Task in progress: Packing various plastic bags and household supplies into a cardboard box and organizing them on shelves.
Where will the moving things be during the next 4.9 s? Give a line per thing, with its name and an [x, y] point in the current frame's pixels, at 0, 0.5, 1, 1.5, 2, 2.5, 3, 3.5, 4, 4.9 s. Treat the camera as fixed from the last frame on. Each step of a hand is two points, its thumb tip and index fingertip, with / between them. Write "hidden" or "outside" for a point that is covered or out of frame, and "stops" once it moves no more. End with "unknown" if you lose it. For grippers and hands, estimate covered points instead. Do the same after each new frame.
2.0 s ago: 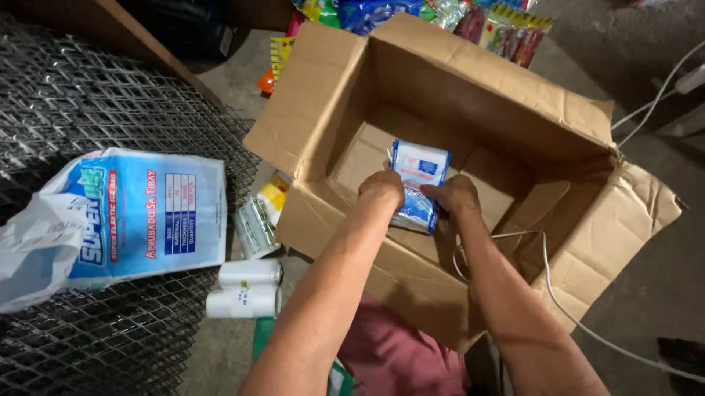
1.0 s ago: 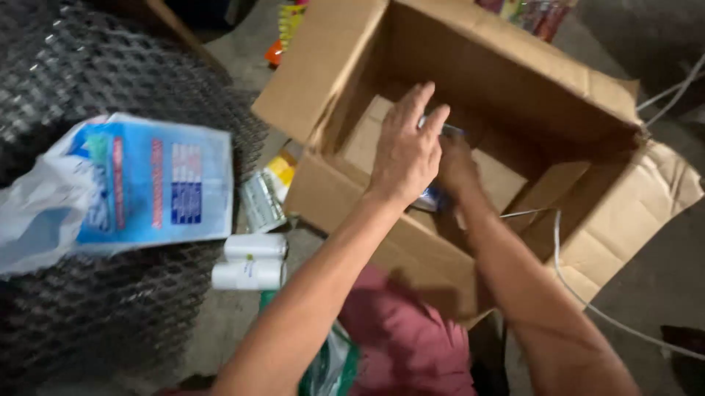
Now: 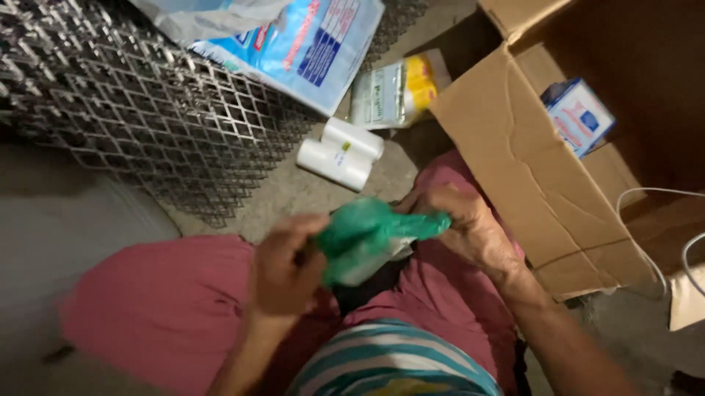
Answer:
green and white plastic bag: [369, 240] [358, 242] [360, 216] [345, 209] [347, 220] [376, 227] [363, 219] [631, 208] outside [597, 59]
left hand: [324, 253]/[330, 221] [326, 237]/[324, 220] [327, 218]/[329, 205] [308, 193]/[322, 198] [335, 222]/[299, 189] [356, 238]/[344, 213] [355, 242]/[328, 199] [568, 243]/[551, 125] outside [569, 94]/[539, 63]
right hand: [412, 231]/[412, 222] [402, 234]/[390, 219] [392, 178]/[396, 181] [403, 183]/[420, 168] [351, 241]/[354, 231] [379, 221]/[374, 204] [365, 209]/[367, 191] [655, 149]/[613, 140] outside [630, 35]/[610, 40]

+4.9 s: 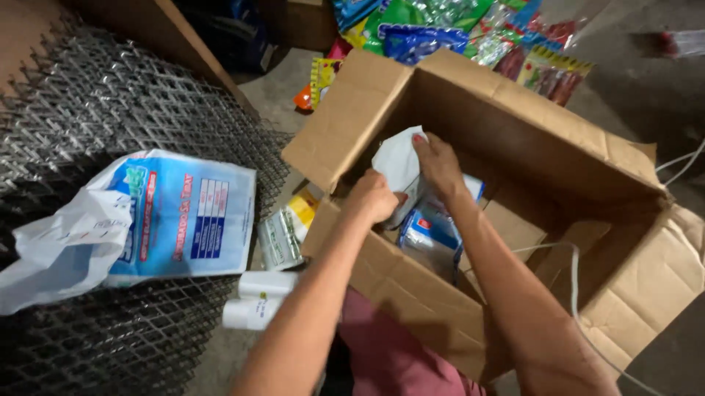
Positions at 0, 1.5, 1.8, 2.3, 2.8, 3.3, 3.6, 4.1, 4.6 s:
long white plastic bag roll: [251, 315] [251, 315] [251, 315] [254, 353] [272, 356] [248, 373] [253, 375] outside outside
short white bag roll with yellow sticker: [267, 286] [267, 286] [267, 286] [269, 317] [287, 323] [298, 334] [296, 342] [326, 370] [318, 393]
left hand: [404, 195]/[373, 181] [342, 372]/[321, 348] [264, 358]/[259, 354] [264, 358]/[264, 353] [286, 356]/[279, 350] [233, 377]/[259, 356] [251, 377]/[278, 357] outside/[235, 357] outside/[231, 362]
right hand: [414, 141]/[409, 144] [318, 270]/[317, 224] [293, 301]/[288, 274] [282, 335]/[286, 302] [288, 346]/[289, 327] [306, 348]/[285, 338] [309, 352]/[281, 353] outside/[298, 357] outside/[288, 379]

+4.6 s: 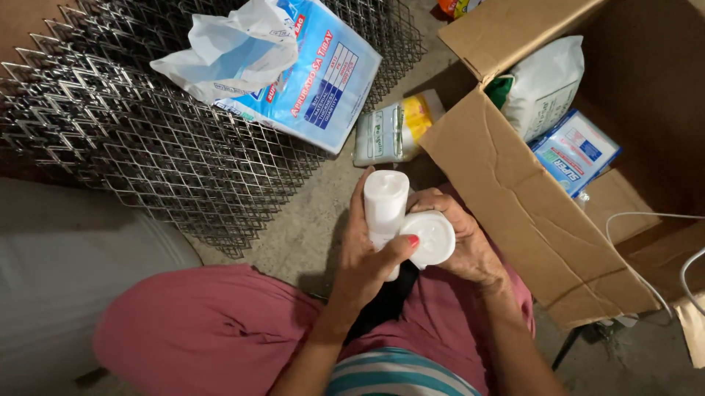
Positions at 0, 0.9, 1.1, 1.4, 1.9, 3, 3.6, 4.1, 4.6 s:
long white plastic bag roll: [384, 217] [365, 222] [376, 210] [377, 206] [380, 203] [558, 130] [569, 118] [548, 130] [548, 130]
short white bag roll with yellow sticker: [426, 239] [441, 209] [421, 209] [419, 204] [418, 200] [616, 118] [592, 139] [576, 146] [576, 146]
left hand: [411, 243]/[377, 170] [378, 217]/[377, 192] [398, 204]/[385, 171] [408, 199]/[392, 168] [402, 197]/[394, 173] [594, 113]/[600, 89] [566, 146]/[564, 140] [589, 200]/[577, 190] [587, 215]/[587, 204]
right hand: [407, 254]/[413, 212] [454, 229]/[415, 212] [450, 230]/[410, 194] [450, 233]/[421, 179] [460, 228]/[426, 173] [579, 135]/[643, 95] [589, 134]/[615, 127] [664, 122]/[671, 118] [662, 128]/[659, 120]

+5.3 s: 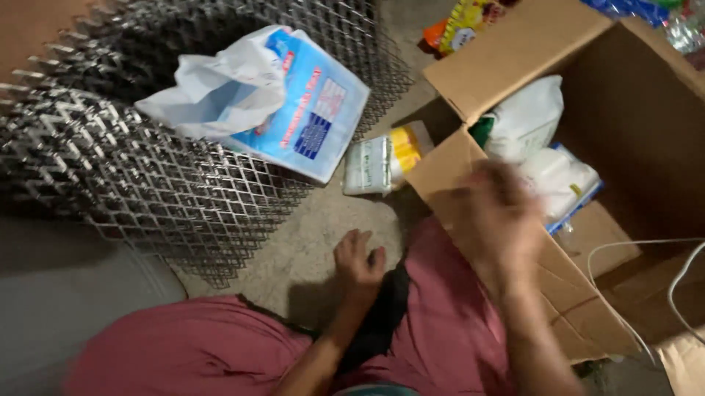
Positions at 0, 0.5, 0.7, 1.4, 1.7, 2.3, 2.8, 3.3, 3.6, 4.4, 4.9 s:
white Penguin bag pack with green print: [368, 166] [368, 176] [358, 205] [359, 222] [439, 195] [611, 177] [568, 189] [571, 192] [564, 195] [561, 195] [561, 208]
left hand: [377, 250]/[365, 233] [360, 239]/[351, 231] [339, 229]/[341, 226] [343, 229]/[340, 213] [425, 205]/[414, 176] [607, 172]/[584, 154] [558, 181]/[541, 165] [557, 199]/[550, 165] [557, 192]/[550, 168] [553, 191]/[544, 169] [566, 234]/[575, 195]
right hand: [471, 180]/[478, 167] [378, 193]/[393, 197] [373, 217]/[380, 209] [379, 236]/[377, 217] [466, 221]/[471, 188] [626, 192]/[630, 177] [578, 199]/[572, 190] [568, 200]/[594, 193] [601, 200]/[597, 199] [602, 201]/[597, 201] [627, 191]/[652, 188]

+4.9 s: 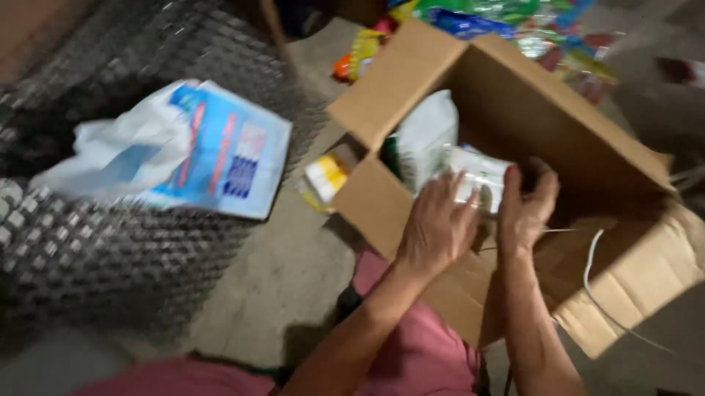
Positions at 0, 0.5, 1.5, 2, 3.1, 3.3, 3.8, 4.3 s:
yellow-labelled pack of white rolls: [329, 176] [329, 176] [297, 219] [301, 237] [315, 258] [306, 280] [305, 285] [322, 291]
left hand: [469, 218]/[465, 184] [370, 278]/[359, 255] [278, 252]/[255, 235] [281, 256]/[277, 249] [258, 268]/[266, 256] [265, 266]/[279, 258] [294, 282]/[283, 260] [301, 284]/[295, 254]
right hand: [512, 170]/[530, 163] [281, 264]/[285, 235] [313, 224]/[316, 220] [301, 247]/[315, 228] [341, 249]/[320, 235] [329, 273]/[314, 249] [312, 281]/[311, 251] [342, 292]/[335, 260]

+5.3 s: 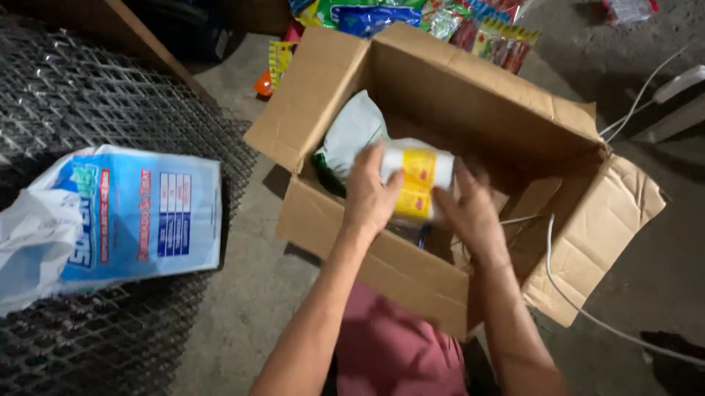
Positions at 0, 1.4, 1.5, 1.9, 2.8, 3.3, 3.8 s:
yellow-labelled pack of white rolls: [415, 181] [404, 195] [404, 195] [404, 195] [404, 195] [404, 195] [421, 214]
open cardboard box: [452, 178] [436, 169] [439, 167] [432, 172] [422, 170] [440, 186] [443, 183]
left hand: [401, 174]/[383, 140] [379, 292]/[367, 262] [374, 296]/[367, 273] [338, 262]/[318, 248] [355, 236]/[327, 242] [379, 251]/[348, 216] [410, 224]/[369, 192]
right hand: [440, 192]/[462, 158] [355, 237]/[371, 203] [350, 237]/[363, 209] [348, 237]/[368, 215] [398, 266]/[402, 255] [404, 277]/[412, 261] [439, 220]/[448, 213]

